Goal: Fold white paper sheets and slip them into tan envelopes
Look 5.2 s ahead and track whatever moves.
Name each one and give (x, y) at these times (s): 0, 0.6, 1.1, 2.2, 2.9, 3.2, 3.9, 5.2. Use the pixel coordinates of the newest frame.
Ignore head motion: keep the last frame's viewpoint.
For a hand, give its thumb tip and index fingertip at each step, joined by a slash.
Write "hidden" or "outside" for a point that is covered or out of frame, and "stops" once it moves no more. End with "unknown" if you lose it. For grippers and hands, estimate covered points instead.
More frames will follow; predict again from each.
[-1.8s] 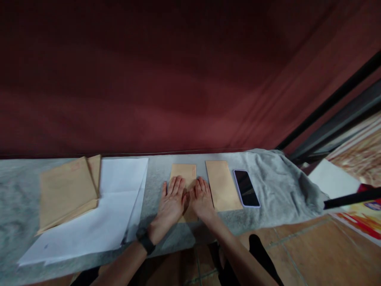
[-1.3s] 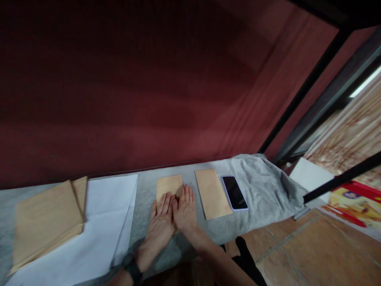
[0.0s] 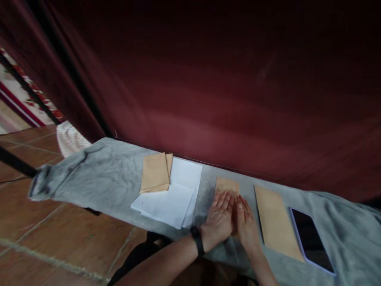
left hand: (234, 214)/(235, 198) (230, 209)/(228, 195) (230, 215)/(228, 200) (233, 208)/(233, 197) (234, 216)/(239, 201) (235, 223)/(241, 204) (248, 258)/(250, 233) (243, 277)/(249, 244)
right hand: (238, 213)/(235, 199) (230, 213)/(232, 200) (233, 217)/(231, 205) (244, 212)/(242, 200) (238, 203)/(236, 195) (237, 204)/(236, 196) (235, 206)/(236, 198) (231, 201)/(234, 190)

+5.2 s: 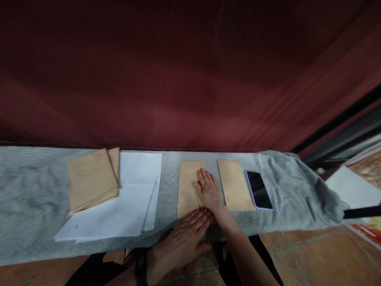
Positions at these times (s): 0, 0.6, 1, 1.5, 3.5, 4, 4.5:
tan envelope: (192, 187) (192, 187) (192, 187) (194, 190) (227, 173) (237, 183) (236, 185)
left hand: (210, 249)/(214, 219) (190, 208)/(187, 190) (181, 195)/(180, 186) (193, 205)/(193, 200) (225, 190)/(222, 184) (233, 201)/(229, 196) (206, 196)/(208, 190)
right hand: (197, 183)/(198, 172) (204, 186)/(206, 175) (204, 187)/(205, 176) (205, 188)/(205, 177) (180, 271)/(171, 269) unknown

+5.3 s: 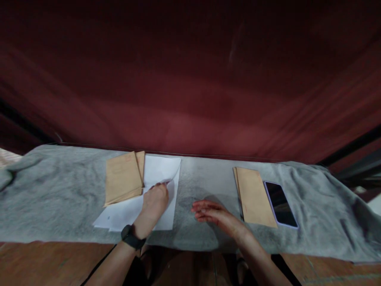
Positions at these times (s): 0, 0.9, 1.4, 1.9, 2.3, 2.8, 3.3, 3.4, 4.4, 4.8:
white paper sheet: (152, 187) (191, 199) (207, 194) stops
left hand: (163, 188)/(164, 191) (218, 212)/(222, 212) (219, 227)/(221, 209) (211, 212)/(214, 194) (196, 198)/(192, 184) (185, 192)/(185, 181) (186, 192)/(184, 181) (185, 194)/(185, 182) (185, 195)/(190, 186) (185, 194)/(190, 184)
right hand: (201, 213)/(195, 207) (213, 193)/(213, 191) (225, 188)/(223, 185) (207, 195)/(208, 182) (206, 203)/(208, 188) (208, 204)/(209, 189) (209, 205)/(210, 190) (209, 205)/(210, 190) (204, 206)/(205, 193) (205, 205)/(206, 192)

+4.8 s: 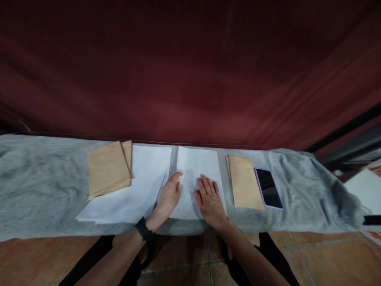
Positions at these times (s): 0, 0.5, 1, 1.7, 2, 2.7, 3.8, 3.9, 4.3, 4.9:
left hand: (176, 183)/(182, 174) (189, 195)/(192, 182) (196, 199)/(189, 182) (188, 197)/(184, 181) (191, 201)/(195, 182) (191, 203)/(193, 185) (190, 195)/(183, 179) (189, 194)/(182, 179) (193, 190)/(190, 175) (196, 183)/(197, 169)
right hand: (197, 194)/(198, 181) (197, 193)/(197, 180) (202, 193)/(205, 179) (210, 194)/(216, 179) (203, 196)/(208, 179) (198, 203)/(201, 186) (205, 197)/(213, 181) (204, 197)/(213, 181) (204, 190)/(210, 175) (200, 179)/(202, 170)

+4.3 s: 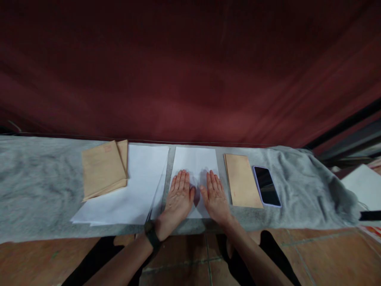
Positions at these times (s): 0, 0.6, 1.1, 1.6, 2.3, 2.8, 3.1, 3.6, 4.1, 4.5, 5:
left hand: (190, 189)/(187, 174) (193, 182)/(194, 168) (190, 178)/(184, 166) (185, 179)/(177, 168) (196, 175)/(199, 164) (191, 169)/(189, 159) (187, 167)/(181, 158) (185, 167)/(177, 159) (186, 167)/(185, 156) (192, 163)/(193, 154) (187, 160)/(181, 152)
right hand: (201, 189)/(207, 174) (197, 178)/(200, 169) (204, 178)/(212, 167) (205, 179)/(216, 169) (197, 171)/(199, 164) (198, 167)/(202, 159) (203, 167)/(210, 159) (204, 169)/(214, 161) (196, 165)/(197, 158) (196, 161)/(198, 154) (204, 159)/(208, 151)

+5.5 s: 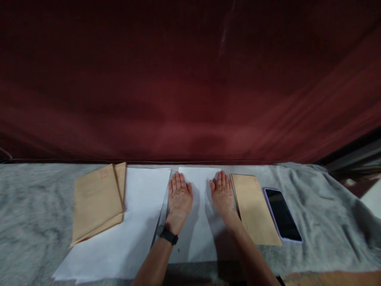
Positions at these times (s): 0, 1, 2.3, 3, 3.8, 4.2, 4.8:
left hand: (188, 185)/(181, 175) (192, 200)/(187, 186) (220, 259)/(215, 229) outside/(232, 260) (214, 244)/(210, 216) (207, 224)/(202, 202) (201, 216)/(193, 196)
right hand: (212, 183)/(219, 174) (206, 200)/(210, 186) (202, 214)/(199, 197) (204, 202)/(202, 189) (206, 198)/(205, 185) (207, 199)/(206, 185) (213, 196)/(216, 182)

